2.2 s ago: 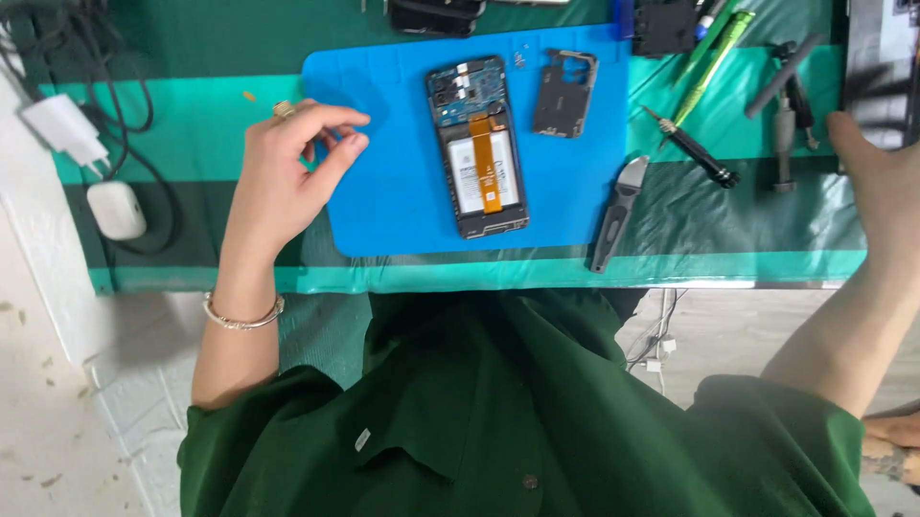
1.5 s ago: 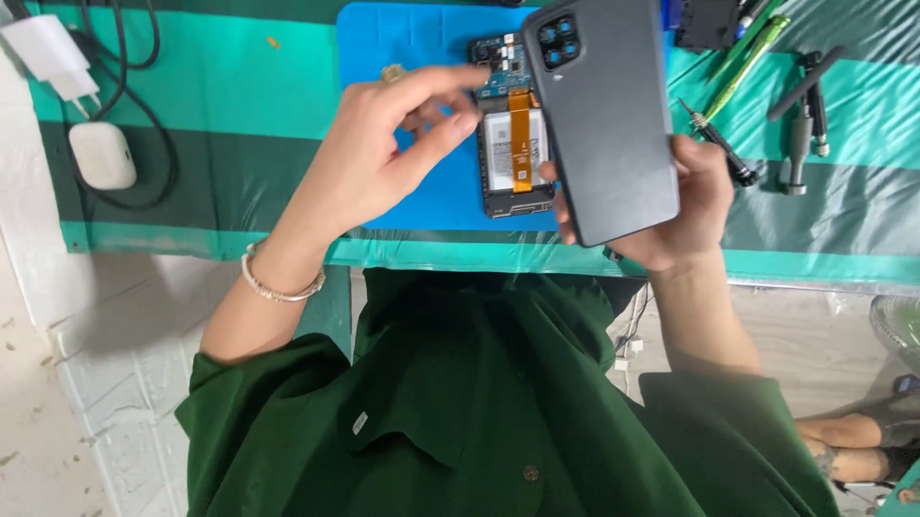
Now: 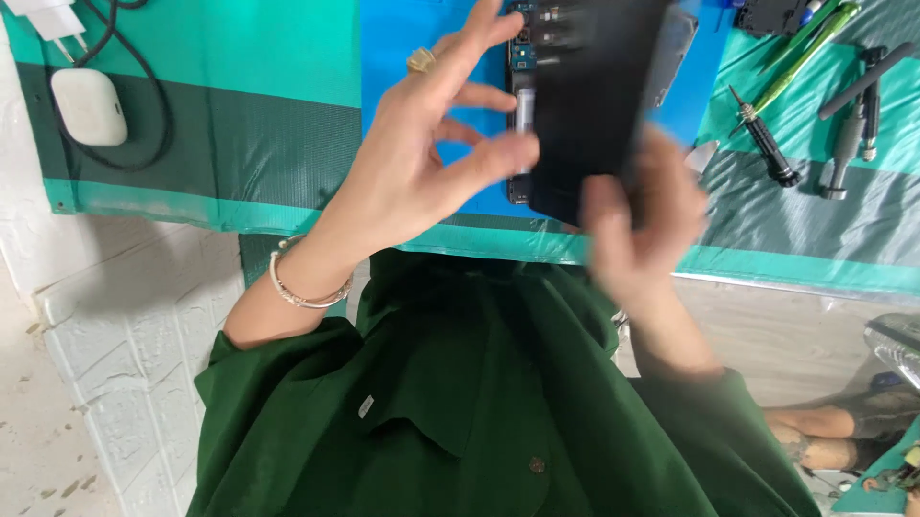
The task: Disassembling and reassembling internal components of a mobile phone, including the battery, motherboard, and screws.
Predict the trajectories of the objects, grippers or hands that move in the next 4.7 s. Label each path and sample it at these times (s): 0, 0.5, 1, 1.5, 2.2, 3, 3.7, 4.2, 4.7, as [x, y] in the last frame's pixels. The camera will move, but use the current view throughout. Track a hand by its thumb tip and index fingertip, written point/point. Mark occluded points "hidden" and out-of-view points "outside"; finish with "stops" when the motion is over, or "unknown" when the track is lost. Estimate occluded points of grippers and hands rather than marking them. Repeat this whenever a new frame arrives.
dark grey phone back cover: [592, 108] [461, 113] [464, 117] [490, 107] [485, 110] [478, 90] [481, 72] [478, 77] [459, 99]
left hand: [525, 139]/[492, 8] [474, 61]/outside [469, 14]/[442, 51] [523, 2]/outside outside outside outside outside [490, 13]/outside
right hand: [599, 177]/[615, 130] [529, 187]/[533, 147] [560, 117]/[568, 85] [546, 75]/[553, 52] [536, 60]/[542, 52] [507, 68]/[516, 53] [503, 48]/[515, 43] [511, 59]/[517, 46] [511, 66]/[515, 53]

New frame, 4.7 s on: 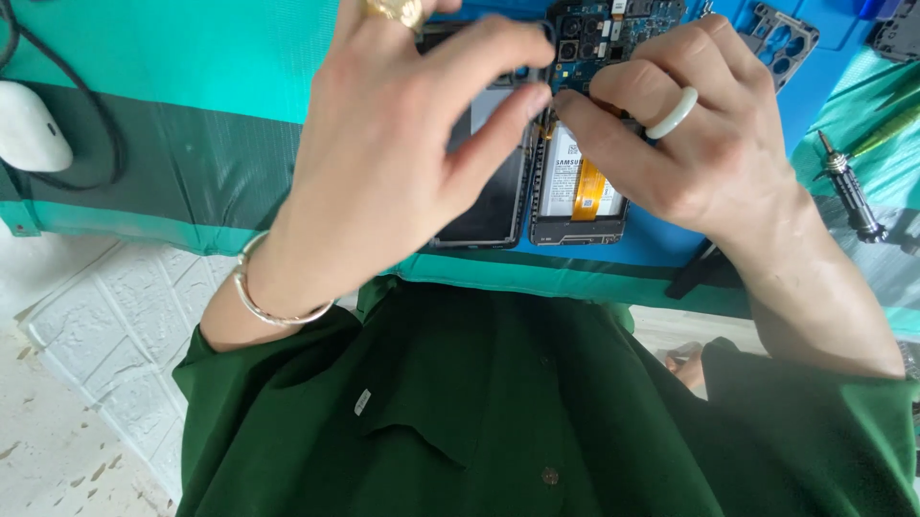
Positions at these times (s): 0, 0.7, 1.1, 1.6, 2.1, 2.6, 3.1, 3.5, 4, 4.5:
dark grey phone back cover: [489, 165] [499, 106] [463, 95] stops
left hand: [546, 84]/[536, 59] [561, 111]/[539, 124] [563, 124]/[539, 151] [575, 169]/[571, 150] [566, 139]/[552, 117] [569, 137]/[560, 158] [558, 147]/[536, 181] [513, 130]/[513, 132] [480, 85]/[502, 87] [517, 121]/[523, 139]
right hand: [563, 110]/[571, 97] [596, 125]/[607, 102] [604, 126]/[611, 106] [614, 184]/[595, 159] [647, 120]/[662, 75] [588, 175]/[592, 159] [575, 180]/[582, 159] [606, 161]/[611, 150] [639, 158]/[653, 128] [559, 172]/[560, 131]

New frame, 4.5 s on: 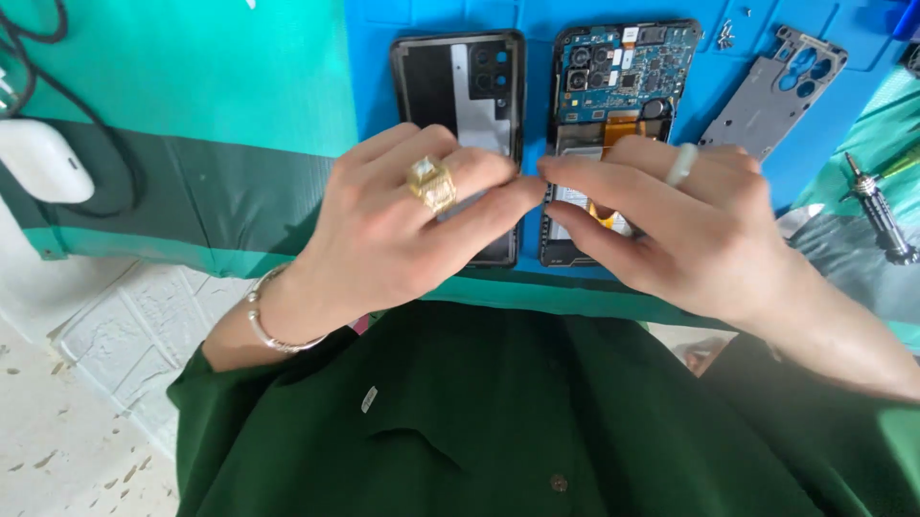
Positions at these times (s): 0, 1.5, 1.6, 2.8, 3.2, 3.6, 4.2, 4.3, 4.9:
dark grey phone back cover: [463, 126] [463, 126] [463, 126] [463, 126] [463, 126] [461, 197] [479, 226] [482, 226] [533, 98]
left hand: [512, 168]/[520, 185] [562, 156]/[532, 144] [558, 154]/[527, 142] [531, 190]/[523, 186] [493, 185]/[504, 179] [470, 185]/[491, 167] [503, 202]/[510, 193] [516, 189]/[529, 184] [572, 146]/[558, 143]
right hand: [560, 210]/[559, 171] [562, 162]/[581, 154] [567, 155]/[574, 144] [530, 176]/[536, 162] [535, 194]/[544, 182] [492, 280]/[488, 282] [500, 305]/[502, 313] [518, 293]/[522, 305] [631, 151]/[637, 144]

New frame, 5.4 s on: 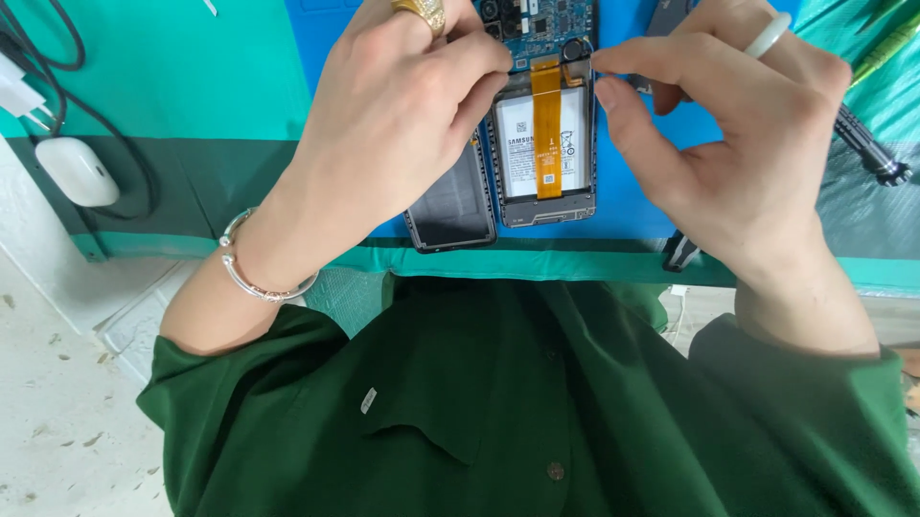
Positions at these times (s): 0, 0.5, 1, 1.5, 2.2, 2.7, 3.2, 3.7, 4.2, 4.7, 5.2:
dark grey phone back cover: [451, 194] [451, 194] [451, 194] [451, 194] [451, 194] [451, 194] [451, 194] [451, 194] [445, 131] [461, 127] [422, 103]
left hand: [504, 65]/[491, 67] [521, 70]/[503, 65] [512, 78]/[509, 59] [524, 65]/[515, 60] [518, 83]/[519, 62] [515, 109]/[510, 60] [522, 106]/[514, 61] [491, 116]/[482, 63] [396, 118]/[344, 56] [375, 120]/[360, 69] [448, 72]/[438, 67]
right hand: [608, 80]/[620, 62] [696, 83]/[708, 61] [704, 94]/[711, 59] [690, 94]/[697, 64] [688, 102]/[692, 71] [683, 100]/[686, 69] [684, 98]/[693, 62] [638, 90]/[640, 65] [519, 89]/[512, 67] [525, 51]/[517, 55] [681, 71]/[687, 58]

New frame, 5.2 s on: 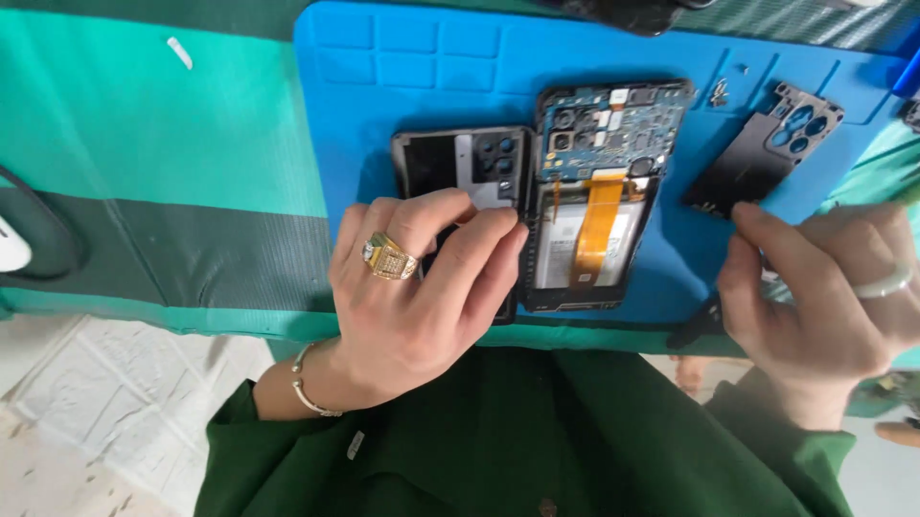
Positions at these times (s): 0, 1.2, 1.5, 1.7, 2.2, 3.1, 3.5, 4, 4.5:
black motherboard cover plate with camera cutouts: [762, 151] [762, 151] [762, 151] [762, 151] [762, 151] [762, 151] [762, 151] [755, 197] [601, 187]
left hand: [513, 223]/[502, 217] [551, 152]/[552, 169] [533, 155]/[554, 174] [548, 146]/[552, 175] [540, 206]/[547, 170] [559, 245]/[585, 209] outside outside outside
right hand: [742, 225]/[745, 207] [740, 326]/[741, 272] [742, 313]/[741, 264] [737, 336]/[729, 282] [741, 306]/[741, 255] [831, 264]/[831, 229] [779, 311]/[896, 243] [704, 276]/[846, 232] [671, 264]/[613, 243]

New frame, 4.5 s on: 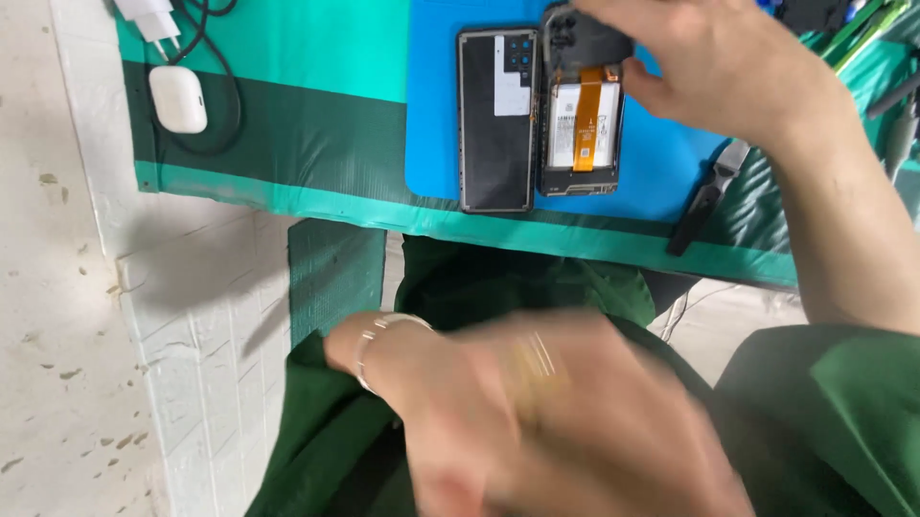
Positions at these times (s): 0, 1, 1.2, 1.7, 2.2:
left hand: [608, 312]/[634, 288] [561, 58]/outside [564, 64]/outside [568, 43]/outside [589, 25]/outside
right hand: [633, 52]/outside [614, 62]/outside [614, 71]/outside [623, 47]/outside [626, 47]/outside

